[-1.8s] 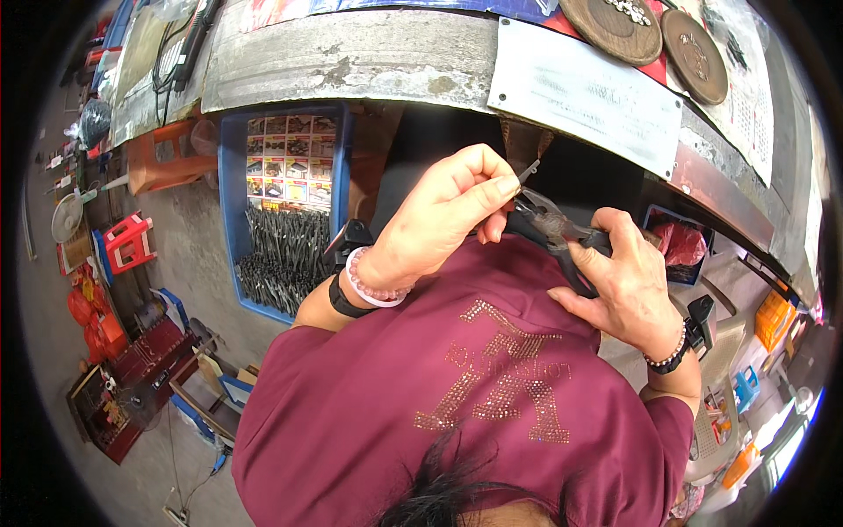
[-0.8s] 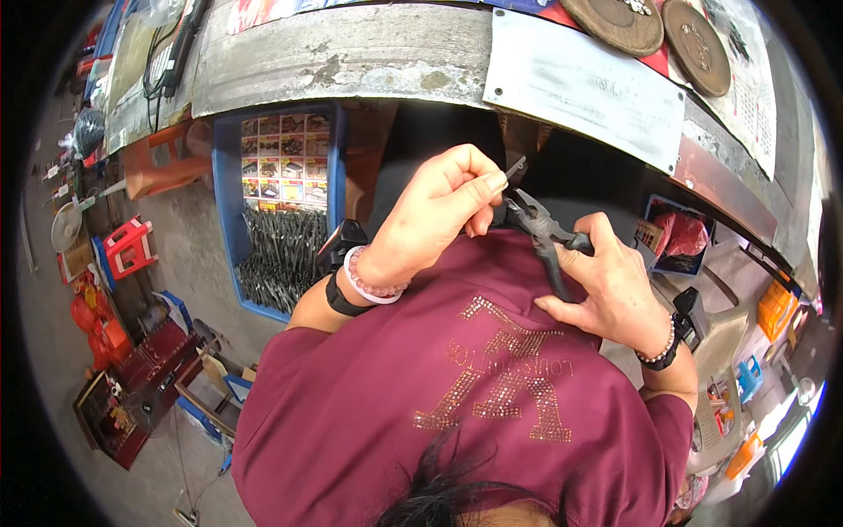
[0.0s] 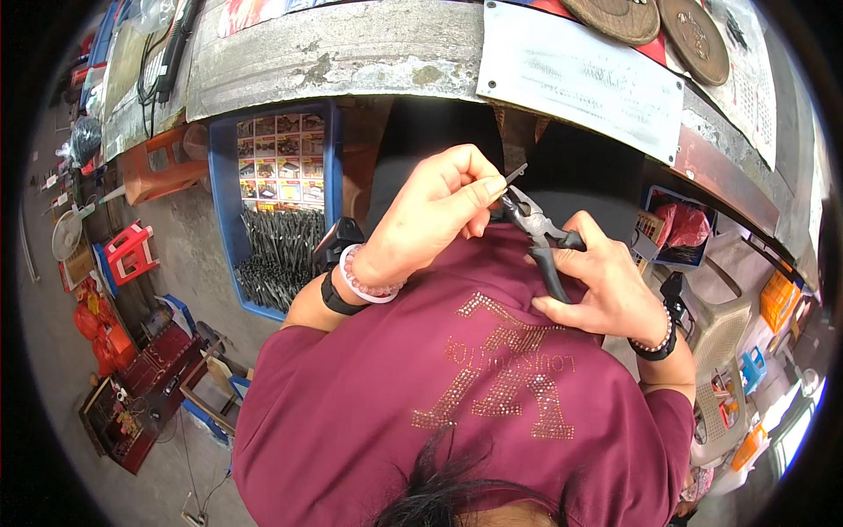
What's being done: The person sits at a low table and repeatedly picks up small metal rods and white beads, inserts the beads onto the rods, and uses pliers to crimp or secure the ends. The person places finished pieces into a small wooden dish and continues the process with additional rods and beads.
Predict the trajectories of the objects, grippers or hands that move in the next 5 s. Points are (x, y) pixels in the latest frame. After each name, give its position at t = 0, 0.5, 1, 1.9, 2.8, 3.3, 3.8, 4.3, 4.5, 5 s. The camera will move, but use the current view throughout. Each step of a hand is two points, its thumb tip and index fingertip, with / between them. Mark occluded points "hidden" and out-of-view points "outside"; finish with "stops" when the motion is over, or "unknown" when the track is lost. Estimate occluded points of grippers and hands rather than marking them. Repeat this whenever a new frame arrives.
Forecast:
black-handled pliers: (541, 232) hidden hidden (769, 171) stops
thin black rod: (508, 180) (481, 162) (507, 170) (518, 166) (541, 176) (539, 169) (534, 168) (532, 167) (551, 170) hidden
left hand: (501, 181)/(493, 193) (469, 172)/(480, 165) (499, 174)/(511, 166) (499, 195)/(501, 153) (523, 197)/(523, 180) (521, 191)/(520, 176) (518, 191)/(515, 176) (516, 190)/(513, 175) (526, 194)/(527, 174) (293, 214)/(289, 200)
right hand: (546, 306)/(545, 264) (757, 178)/(762, 183) unknown

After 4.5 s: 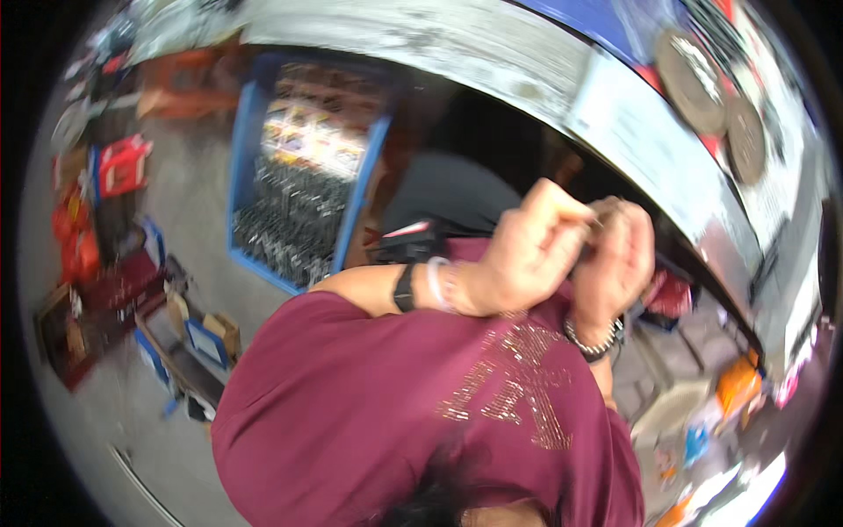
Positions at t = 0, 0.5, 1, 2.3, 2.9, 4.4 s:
thin black rod: (599, 215) hidden hidden (189, 198) hidden hidden
left hand: (572, 229)/(579, 211) (328, 174)/(327, 158) (281, 186)/(282, 181) (193, 210)/(191, 201) (281, 190)/(278, 182) (620, 48)/(628, 45)
right hand: (604, 215)/(603, 210) (439, 501)/(421, 485) (326, 484)/(279, 449) (467, 501)/(410, 496) (393, 328)/(370, 303) (535, 246)/(529, 235)

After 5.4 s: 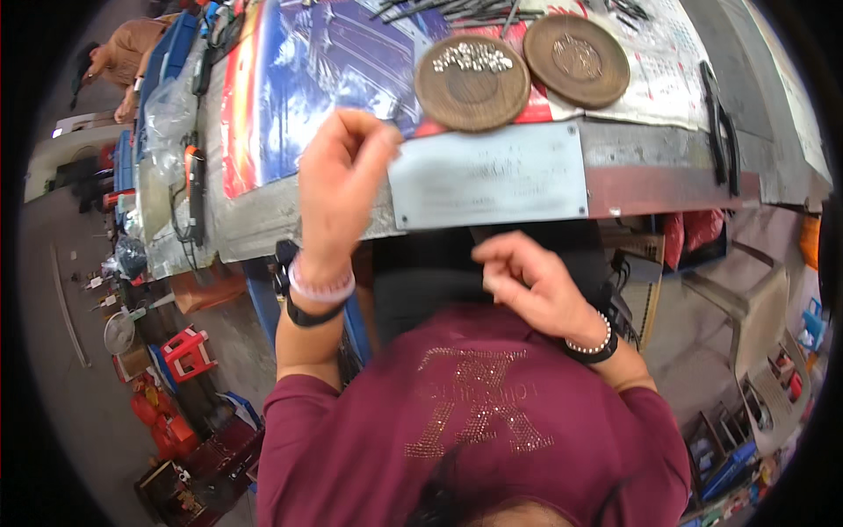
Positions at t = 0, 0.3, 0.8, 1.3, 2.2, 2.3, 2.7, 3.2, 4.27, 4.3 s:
thin black rod: hidden (469, 270) (425, 286) (436, 291) (457, 274) (459, 275) (461, 279) (462, 287) (468, 290) (469, 290)
left hand: (388, 139)/(383, 142) (460, 279)/(456, 265) (408, 269)/(423, 261) (431, 279)/(451, 269) (448, 275)/(468, 266) (452, 278)/(466, 264) (451, 279)/(468, 270) (454, 264)/(465, 268) (462, 266)/(468, 276) (463, 267)/(470, 276)
right hand: (489, 285)/(480, 260) (481, 267)/(479, 252) (615, 105)/(618, 96) (603, 61)/(609, 56) (609, 37)/(602, 29) (611, 29)/(604, 25) (614, 44)/(605, 37) (507, 243)/(503, 225) (496, 260)/(494, 248) (498, 260)/(496, 247)

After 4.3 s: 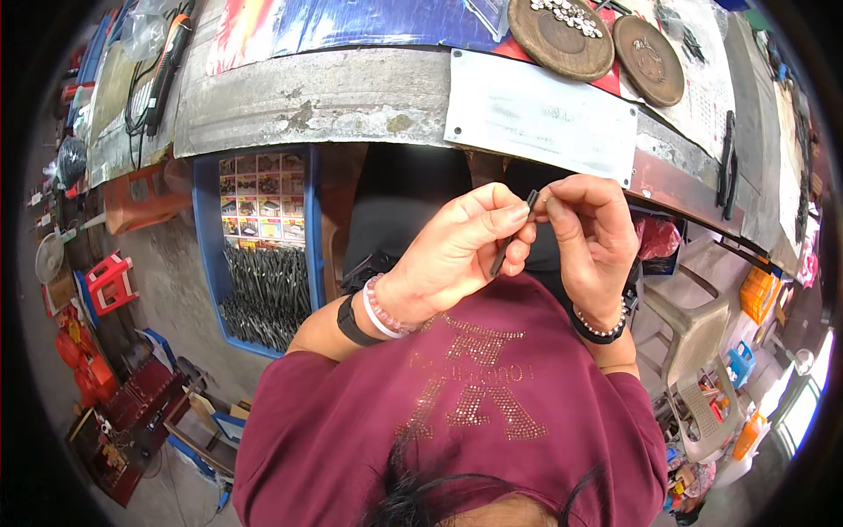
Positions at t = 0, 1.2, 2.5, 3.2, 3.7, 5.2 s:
thin black rod: (515, 229) (521, 215) (566, 205) (555, 204) (550, 238) (541, 263)
short black end piece: hidden hidden hidden hidden (586, 236) (560, 253)
left hand: (515, 202)/(518, 214) (517, 214)/(512, 220) (561, 207)/(579, 203) (558, 203)/(560, 196) (548, 245)/(559, 238) (538, 264)/(548, 265)
right hand: (551, 204)/(557, 190) (535, 215)/(552, 189) (715, 98)/(715, 98) (703, 64)/(697, 44) (589, 234)/(586, 227) (577, 248)/(572, 238)

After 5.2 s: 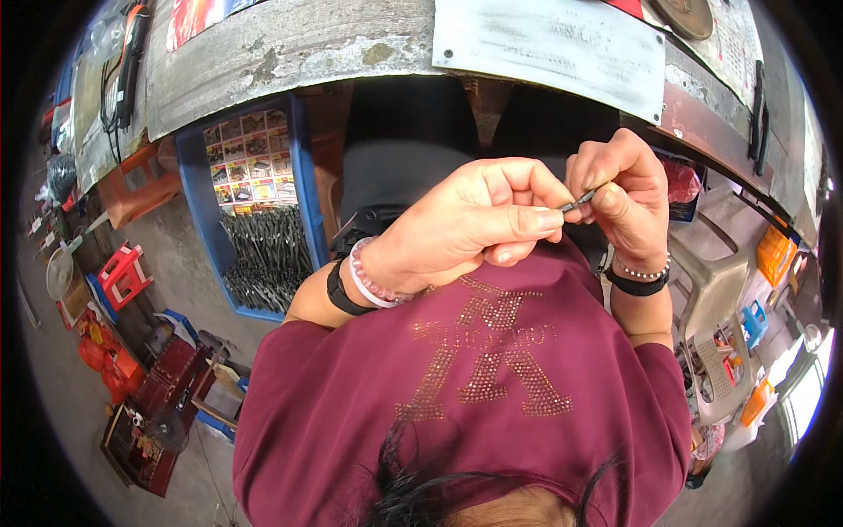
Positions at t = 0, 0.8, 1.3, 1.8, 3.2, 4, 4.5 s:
black-handled pliers: (760, 115) (760, 115) (760, 115) (760, 115) outside outside (756, 119)
thin black rod: (561, 211) (551, 231) (558, 212) (555, 224) outside outside (527, 72)
short black end piece: (584, 199) (567, 226) (586, 204) (569, 221) outside outside (544, 51)
left hand: (557, 213)/(570, 213) (550, 237)/(556, 234) (547, 226)/(553, 219) (542, 237)/(552, 230) (439, 0)/outside outside (518, 93)/(529, 82)
right hand: (604, 194)/(597, 181) (559, 236)/(580, 220) (594, 184)/(604, 232) (572, 194)/(569, 224) (557, 40)/(564, 20) (550, 48)/(571, 35) (739, 119)/(754, 137)

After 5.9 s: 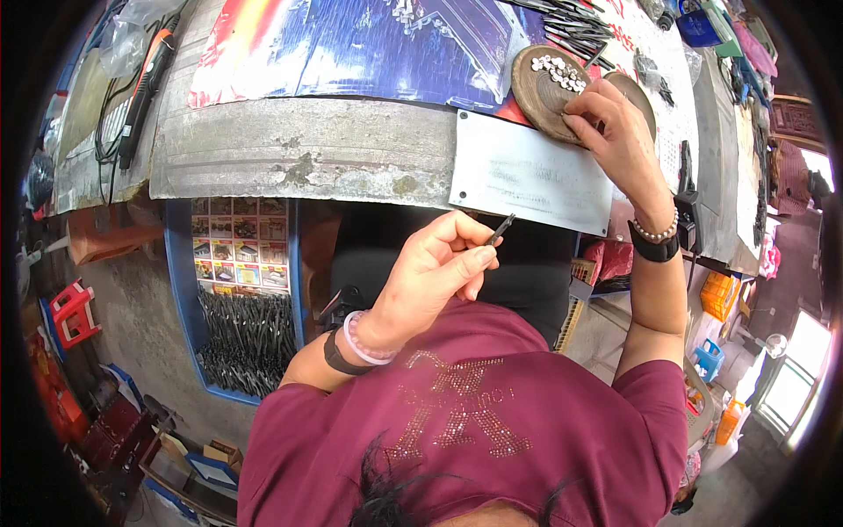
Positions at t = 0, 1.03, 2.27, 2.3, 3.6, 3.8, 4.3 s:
thin black rod: (493, 238) (511, 250) (523, 270) (521, 265) (511, 268) (514, 275) (541, 286)
short black end piece: (506, 224) (525, 227) (538, 251) (536, 247) (515, 251) (520, 256) (553, 277)
small silver bead: hidden (514, 263) (531, 267) (527, 263) (517, 277) (515, 279) hidden
left hand: (486, 251)/(488, 243) (504, 261)/(513, 240) (513, 285)/(528, 266) (510, 281)/(525, 261) (505, 292)/(504, 265) (504, 295)/(505, 271) (518, 308)/(528, 299)
right hand: (575, 117)/(577, 110) (517, 270)/(523, 258) (528, 272)/(537, 260) (524, 268)/(533, 256) (509, 283)/(514, 280) (541, 263)/(517, 283) (518, 290)/(520, 306)

